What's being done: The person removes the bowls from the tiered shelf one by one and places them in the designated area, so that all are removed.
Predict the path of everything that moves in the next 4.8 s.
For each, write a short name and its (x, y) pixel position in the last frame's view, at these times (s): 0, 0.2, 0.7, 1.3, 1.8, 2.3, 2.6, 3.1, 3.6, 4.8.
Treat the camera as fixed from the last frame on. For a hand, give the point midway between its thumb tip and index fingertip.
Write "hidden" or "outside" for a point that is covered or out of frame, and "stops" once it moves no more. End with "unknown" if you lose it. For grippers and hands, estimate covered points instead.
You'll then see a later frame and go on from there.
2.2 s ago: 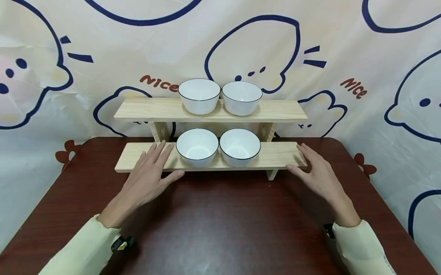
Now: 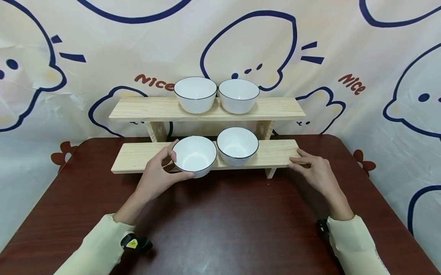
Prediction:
white bowl with dark rim: (194, 157) (196, 162) (213, 172) (231, 181) (243, 181) (254, 180) (257, 183) (267, 189) (271, 192) (276, 194)
left hand: (180, 168) (181, 174) (194, 186) (212, 194) (224, 192) (235, 191) (238, 194) (247, 198) (252, 199) (258, 203)

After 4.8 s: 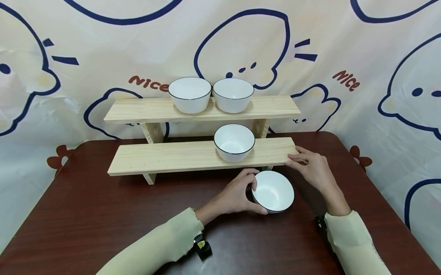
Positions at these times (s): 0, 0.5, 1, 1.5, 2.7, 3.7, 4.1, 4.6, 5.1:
left hand: (255, 201) (254, 195) (238, 181) (225, 171) (219, 147) (223, 152) (225, 152) (223, 156) (220, 162)

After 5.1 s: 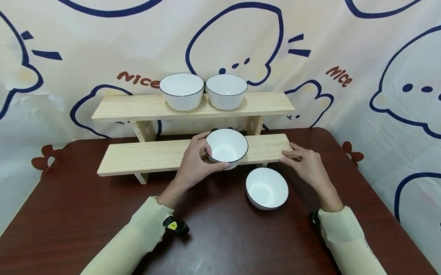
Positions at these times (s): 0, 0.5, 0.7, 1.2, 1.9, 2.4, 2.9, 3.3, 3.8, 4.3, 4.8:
white bowl with dark rim: (227, 149) (225, 159) (225, 163) (224, 176) (223, 186) (224, 191) stops
left hand: (214, 160) (212, 173) (210, 178) (208, 192) (207, 202) (207, 207) (207, 208) (207, 208) (207, 208) (206, 204) (195, 181)

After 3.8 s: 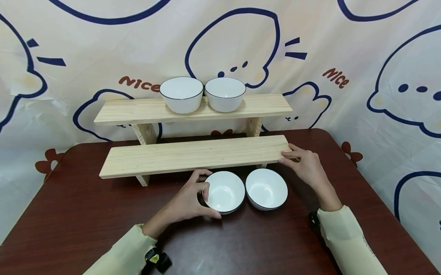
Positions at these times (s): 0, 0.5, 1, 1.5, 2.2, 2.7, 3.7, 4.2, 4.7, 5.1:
left hand: (207, 209) (206, 204) (195, 182) (178, 156) (163, 123) (161, 102) (171, 99) (174, 98) (173, 100) (170, 104)

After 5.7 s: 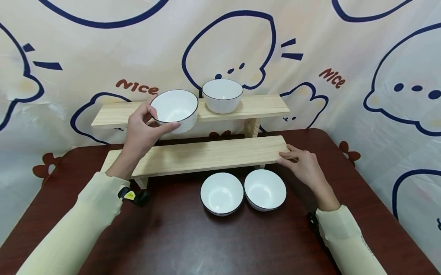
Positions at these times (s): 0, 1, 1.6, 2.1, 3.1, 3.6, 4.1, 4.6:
white bowl with dark rim: (174, 112) (177, 138) (177, 151) (173, 167) (176, 192) (176, 195) stops
left hand: (162, 121) (163, 153) (162, 165) (158, 183) (158, 209) (157, 213) stops

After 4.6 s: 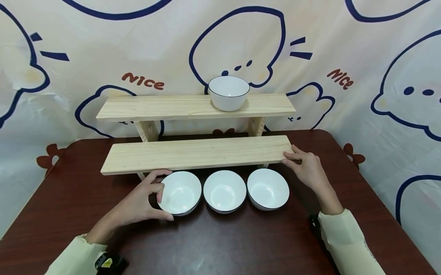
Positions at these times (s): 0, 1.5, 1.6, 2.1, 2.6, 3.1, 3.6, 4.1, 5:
left hand: (160, 210) (177, 166) (178, 159) (185, 135) (188, 123) (195, 108) (201, 101) (213, 100) (219, 97)

